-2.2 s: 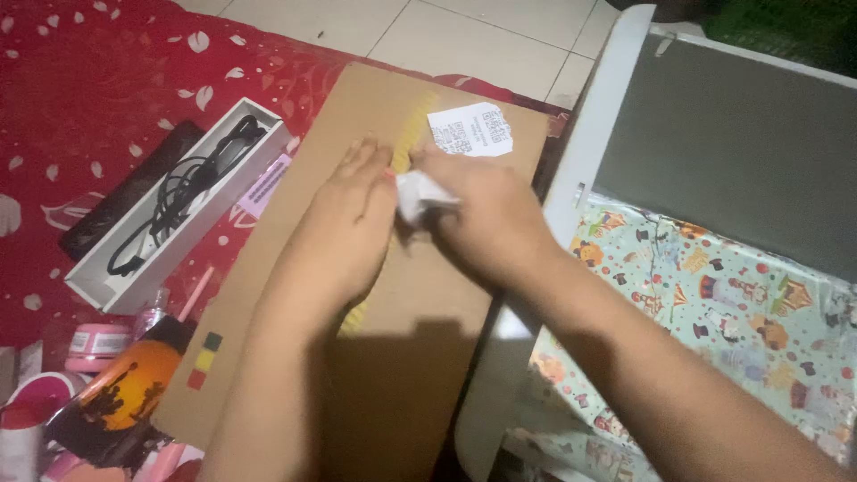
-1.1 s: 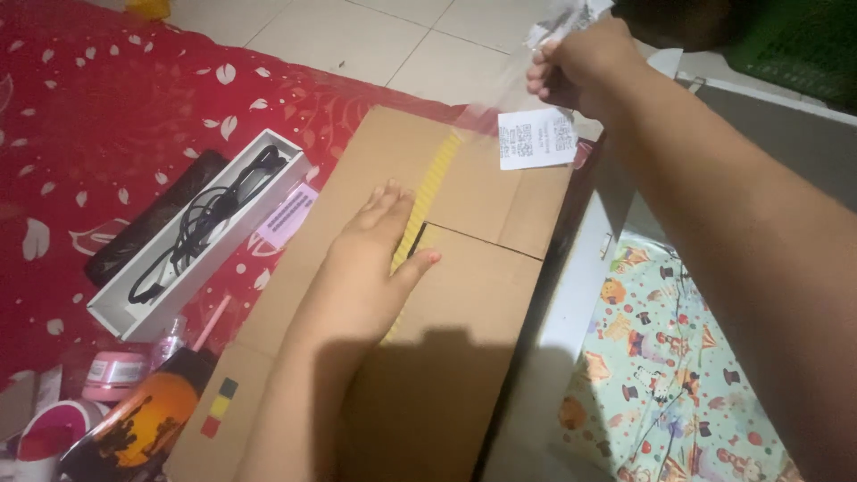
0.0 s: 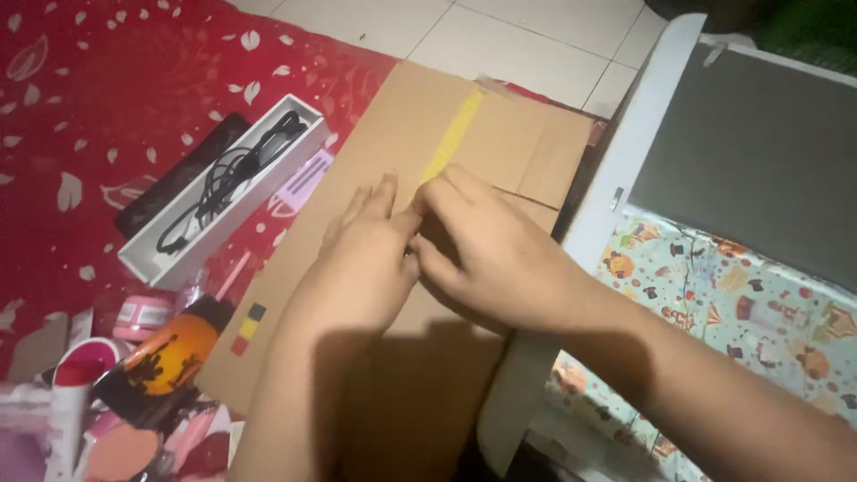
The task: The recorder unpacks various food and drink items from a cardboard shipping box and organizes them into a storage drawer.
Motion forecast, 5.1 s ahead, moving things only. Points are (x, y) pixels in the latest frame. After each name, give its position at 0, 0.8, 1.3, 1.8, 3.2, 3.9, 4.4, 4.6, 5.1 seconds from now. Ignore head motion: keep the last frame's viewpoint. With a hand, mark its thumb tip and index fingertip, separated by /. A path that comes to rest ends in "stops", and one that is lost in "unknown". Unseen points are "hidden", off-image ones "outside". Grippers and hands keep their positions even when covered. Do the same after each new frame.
brown cardboard box: (408, 261) (388, 284) (384, 280) (379, 284) (371, 244) (357, 261) (378, 287) (383, 281) (379, 260)
clear packing tape strip: hidden (346, 334) (270, 462) hidden hidden hidden hidden hidden hidden
left hand: (408, 250)/(424, 192) (341, 313)/(332, 312) (216, 451)/(234, 467) unknown
right hand: (421, 250)/(424, 218) (376, 324)/(361, 301) (360, 336)/(375, 297) (363, 334)/(379, 293) (338, 227)/(356, 223) (453, 299)/(466, 279) (567, 393)/(547, 329) (614, 403)/(563, 332) (576, 362)/(547, 319)

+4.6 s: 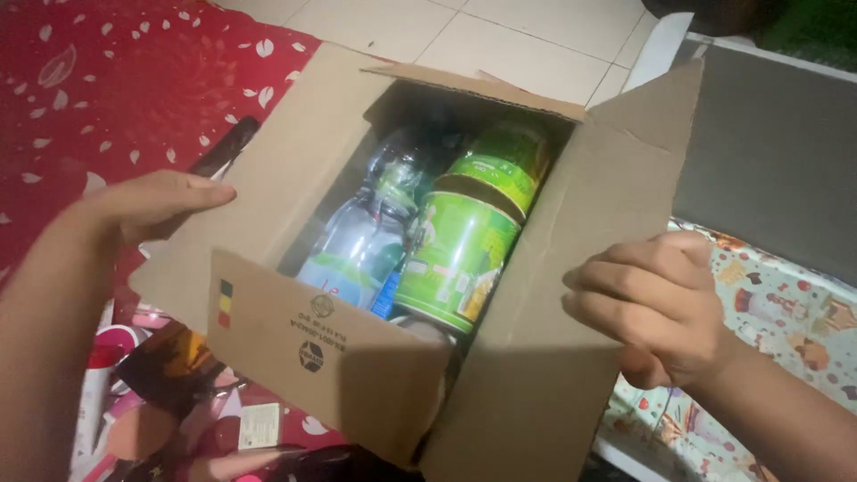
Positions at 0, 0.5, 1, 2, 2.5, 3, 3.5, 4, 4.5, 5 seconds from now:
brown cardboard box: (402, 261) (397, 242) (409, 267) (376, 277) (381, 289) (388, 286) (400, 286) (396, 280) stops
left hand: (228, 187)/(240, 205) (236, 181)/(231, 185) (382, 287)/(334, 323) (312, 414)/(209, 371) (236, 315)/(179, 304) (322, 209)/(281, 162) (467, 208)/(434, 171) (504, 99)/(478, 93) (502, 70)/(490, 72) (461, 176)/(429, 167)
right hand: (621, 354)/(573, 299) (586, 332)/(558, 292) (534, 308)/(543, 267) (483, 260)/(506, 151) (494, 261)/(498, 163) (481, 281)/(521, 162) (503, 243)/(531, 169) (548, 185)/(546, 102) (540, 128)/(559, 87) (507, 198)/(541, 195)

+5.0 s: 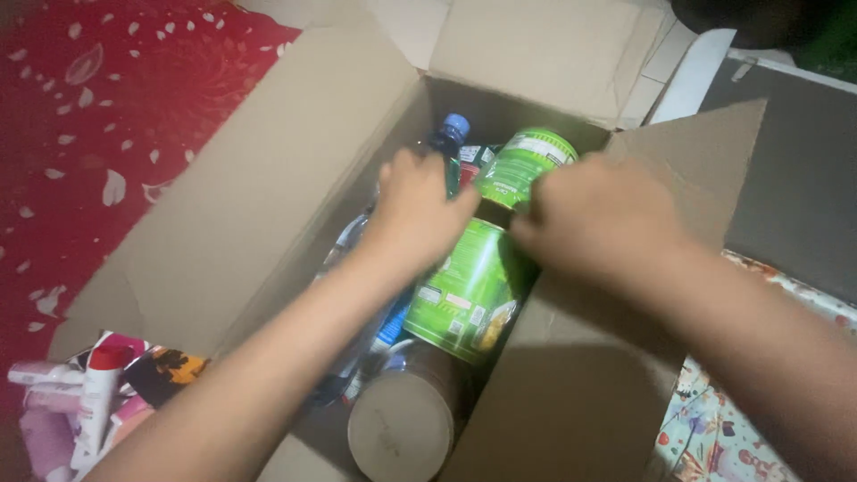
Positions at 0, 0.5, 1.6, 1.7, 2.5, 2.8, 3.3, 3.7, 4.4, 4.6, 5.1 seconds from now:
green Sedaap Soto noodle cup: (466, 285) (447, 288) (473, 234) (468, 228) hidden hidden hidden outside outside outside outside
left hand: (472, 189)/(439, 178) (490, 264)/(419, 227) (399, 176)/(442, 177) (404, 176)/(466, 187) (487, 109)/(546, 117) (712, 95)/(782, 116) outside outside (731, 247)/(677, 266) (793, 272)/(769, 278) outside
right hand: (521, 214)/(556, 212) (495, 286)/(541, 217) (538, 159)/(495, 166) (538, 153)/(482, 170) (748, 69)/(595, 104) outside/(853, 91) outside outside (823, 271)/(763, 287) outside/(840, 308) outside

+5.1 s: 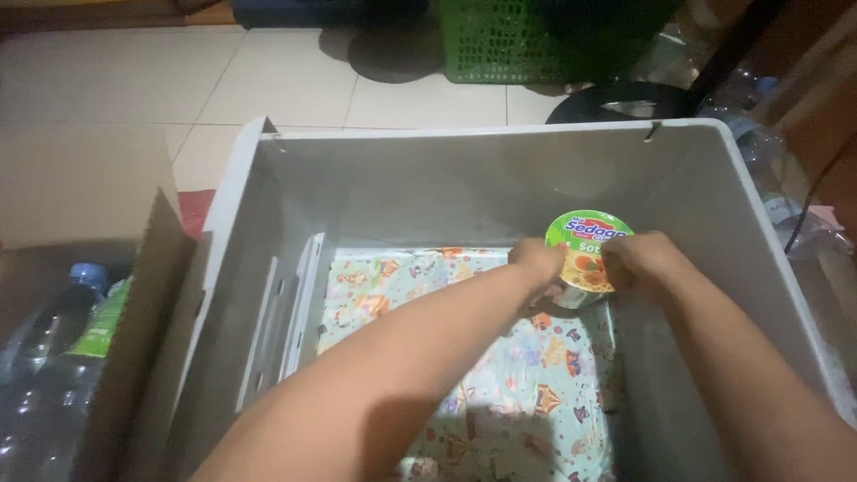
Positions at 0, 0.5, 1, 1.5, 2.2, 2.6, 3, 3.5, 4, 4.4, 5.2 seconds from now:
brown cardboard box: (74, 361) (74, 361) (74, 361) (74, 361) (74, 361) (74, 361) (74, 361) (74, 361) (74, 361) (74, 361) (113, 430)
green Sedaap Soto noodle cup: (587, 257) (578, 258) (571, 265) (574, 270) (573, 264) (580, 254) stops
left hand: (564, 245)/(558, 251) (549, 260)/(553, 256) (546, 263)/(548, 261) (550, 266)/(547, 267) (550, 259)/(544, 258) (565, 258)/(544, 226) (537, 271)/(537, 213) (513, 269)/(510, 202) (323, 298)/(311, 219) (15, 345)/(3, 264) (134, 351)/(146, 361)
right hand: (603, 245)/(607, 255) (603, 272)/(604, 266) (600, 277)/(601, 267) (601, 284)/(603, 271) (596, 281)/(607, 271) (569, 259)/(601, 221) (544, 282)/(555, 211) (512, 290)/(528, 201) (334, 305)/(328, 215) (67, 327)/(35, 231) (127, 328)/(136, 272)

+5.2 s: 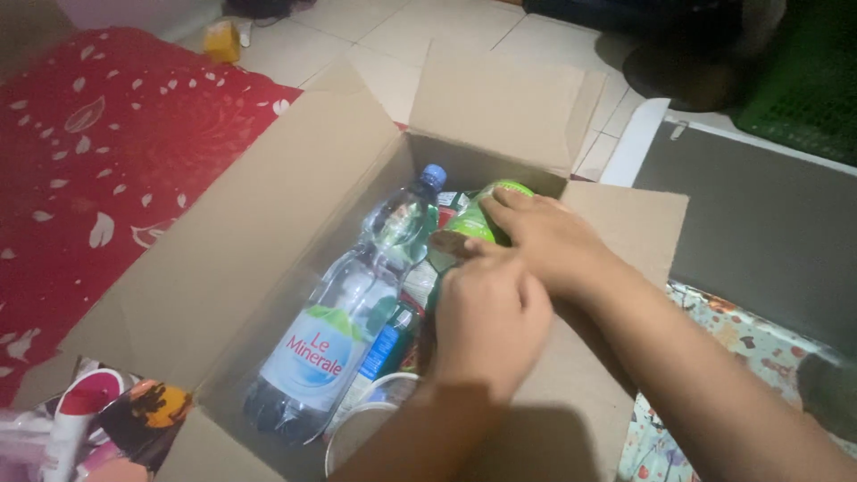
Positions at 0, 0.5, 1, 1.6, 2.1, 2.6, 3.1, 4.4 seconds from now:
green Sedaap Soto noodle cup: (482, 221) (481, 212) (478, 222) (502, 208) (491, 200) (489, 203) (583, 176) outside
left hand: (534, 284)/(528, 295) (491, 239)/(436, 210) (474, 229)/(414, 219) (469, 215)/(444, 213) (449, 200)/(428, 169) (436, 194)/(448, 179) (504, 147)/(527, 136) outside
right hand: (478, 250)/(487, 200) (495, 244)/(498, 194) (487, 234)/(498, 199) (539, 185)/(541, 185) (524, 179)/(517, 176) (551, 163)/(516, 163) (674, 118)/(610, 122) outside

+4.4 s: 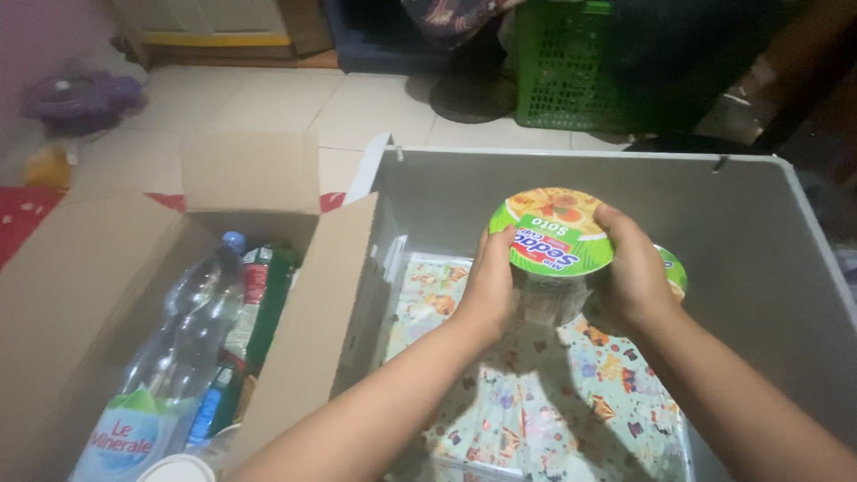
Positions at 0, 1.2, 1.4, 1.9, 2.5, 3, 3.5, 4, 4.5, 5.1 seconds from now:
brown cardboard box: (188, 361) (188, 361) (188, 361) (188, 361) (188, 361) (188, 361) (188, 361) (188, 361) (192, 396) (190, 375)
green Sedaap Soto noodle cup: (552, 245) (560, 282) (558, 282) (560, 280) (559, 279) (563, 280) (574, 276) stops
left hand: (505, 227)/(522, 217) (540, 270)/(540, 267) (540, 272)/(542, 267) (546, 281)/(537, 276) (545, 277)/(536, 271) (544, 280)/(531, 275) (520, 236)/(506, 230) (407, 233)/(392, 207) (368, 240)/(368, 225) (335, 247)/(263, 238)
right hand: (605, 208)/(570, 207) (595, 284)/(588, 279) (592, 279)/(592, 274) (580, 285)/(589, 267) (564, 287)/(579, 255) (552, 297)/(572, 257) (495, 266)/(501, 221) (378, 255)/(383, 187) (358, 279)/(352, 251) (339, 253)/(346, 239)

